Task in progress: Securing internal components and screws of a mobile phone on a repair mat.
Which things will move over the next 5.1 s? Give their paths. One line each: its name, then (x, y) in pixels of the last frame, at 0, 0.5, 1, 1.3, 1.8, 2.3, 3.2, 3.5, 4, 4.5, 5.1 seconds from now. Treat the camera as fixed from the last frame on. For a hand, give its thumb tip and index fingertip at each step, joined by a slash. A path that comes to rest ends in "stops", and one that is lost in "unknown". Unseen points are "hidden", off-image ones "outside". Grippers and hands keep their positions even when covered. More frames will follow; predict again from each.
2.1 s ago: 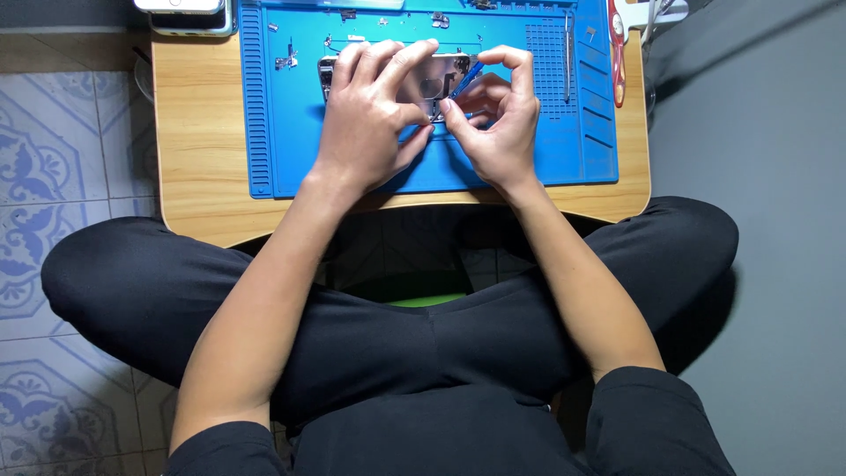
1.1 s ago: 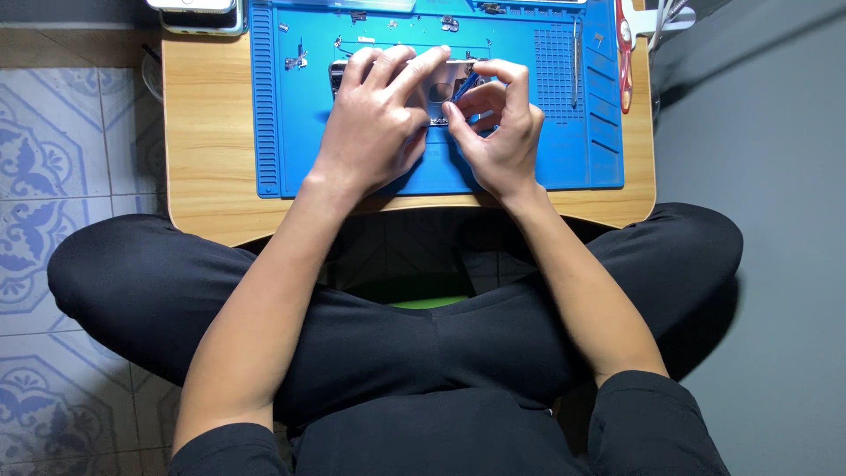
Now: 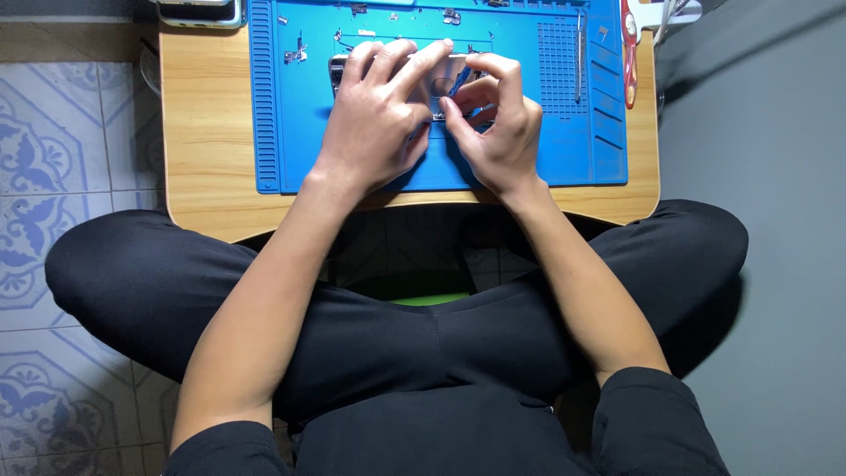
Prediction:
right hand: (447, 99)/(468, 56) (453, 55)/(453, 56) (444, 54)/(455, 53) (444, 63)/(449, 53) (438, 66)/(445, 56) (436, 64)/(447, 58) (437, 71)/(443, 67) (431, 69)/(444, 70) (435, 70)/(444, 68) (442, 89)/(444, 67) (445, 88)/(451, 58)

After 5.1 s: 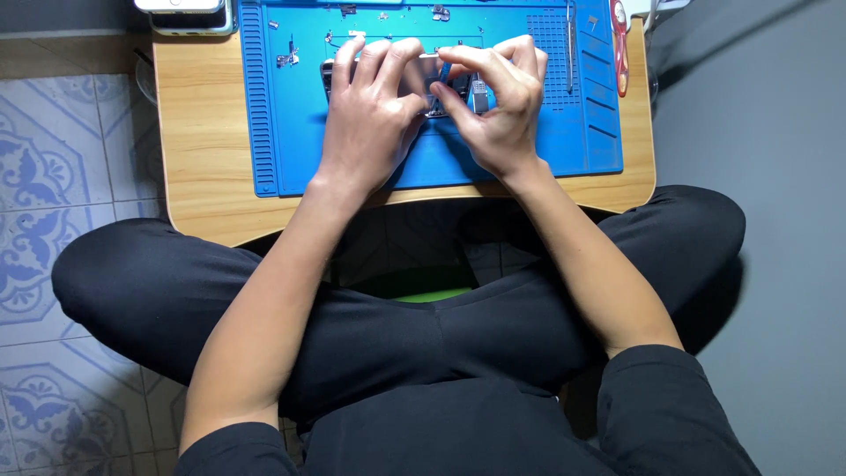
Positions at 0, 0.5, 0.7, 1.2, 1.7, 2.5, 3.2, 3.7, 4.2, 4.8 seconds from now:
small blue screwdriver: (443, 74) (455, 73) (465, 67) (462, 69) (462, 70) (461, 71) (455, 73) (455, 67) (449, 73) (445, 75)
right hand: (431, 83)/(436, 53) (447, 81)/(459, 45) (454, 80)/(465, 44) (449, 81)/(461, 44) (450, 81)/(460, 45) (447, 80)/(461, 45) (441, 67)/(457, 60) (452, 70)/(454, 49) (452, 71)/(445, 54) (441, 65)/(442, 50)

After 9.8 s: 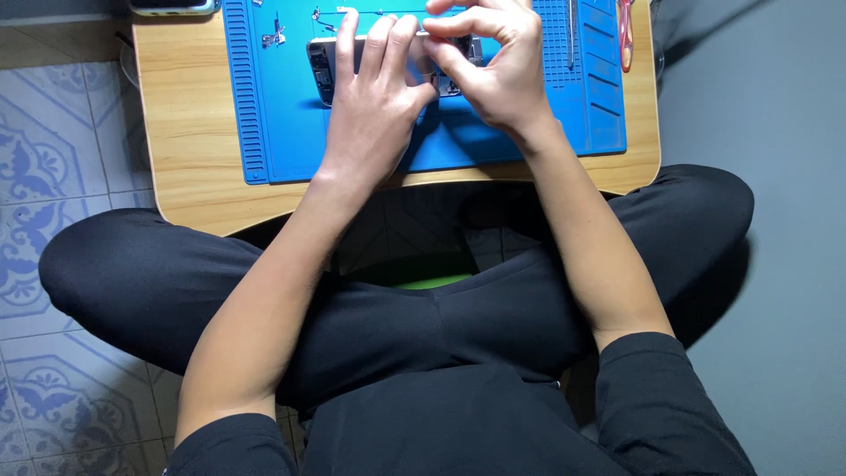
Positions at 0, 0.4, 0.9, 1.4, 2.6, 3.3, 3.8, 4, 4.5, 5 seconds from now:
small blue screwdriver: (434, 58) (438, 58) (437, 57) (436, 56) (443, 56) (439, 55) (483, 35) (503, 28) outside hidden
left hand: (412, 82)/(419, 84) (415, 84)/(420, 89) (415, 85)/(421, 88) (413, 84)/(419, 88) (418, 86)/(421, 87) (421, 81)/(416, 76) (415, 88)/(429, 84) (412, 90)/(435, 89) (413, 96)/(428, 74) (417, 98)/(427, 65)
right hand: (427, 43)/(424, 31) (426, 39)/(432, 28) (428, 40)/(432, 30) (430, 41)/(429, 28) (440, 40)/(438, 29) (426, 40)/(435, 28) (493, 4)/outside outside outside (513, 22)/(507, 44)

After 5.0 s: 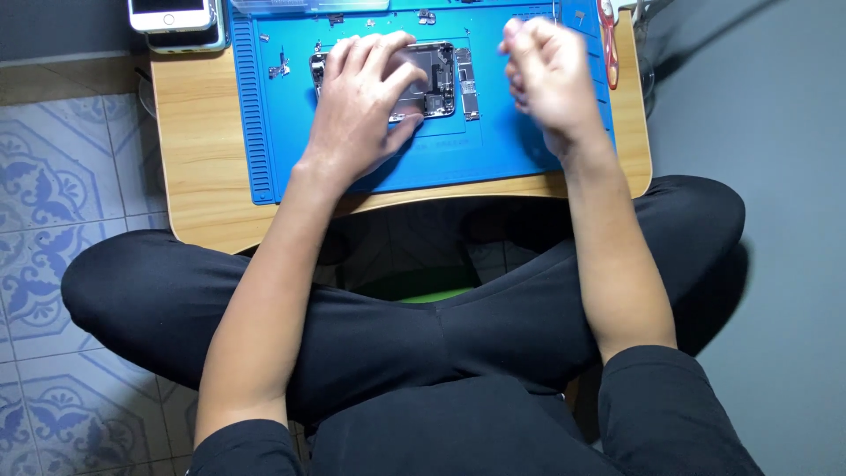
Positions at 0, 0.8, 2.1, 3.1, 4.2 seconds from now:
open phone chassis: (383, 83) (380, 84) (428, 102) (390, 102) (334, 104)
left hand: (411, 115)/(419, 84) (413, 114)/(429, 91) (414, 93)/(425, 73) (252, 64)/(251, 58) (264, 60)/(258, 56)
right hand: (497, 42)/(493, 62) (457, 93)/(459, 92) (479, 59)/(479, 61) (438, 64)/(439, 67) outside

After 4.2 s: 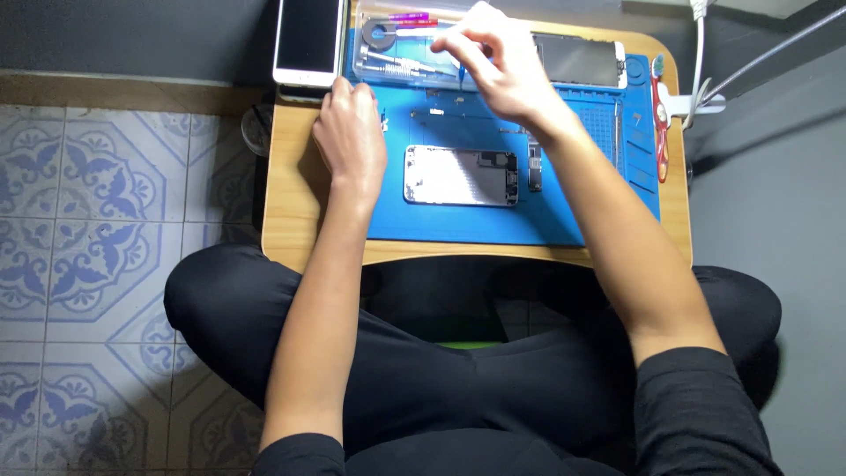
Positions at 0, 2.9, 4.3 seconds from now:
small blue screwdriver: (461, 71) (417, 29) (417, 29)
left hand: (368, 108)/(364, 103) (416, 108)/(419, 104) (434, 135)/(441, 123)

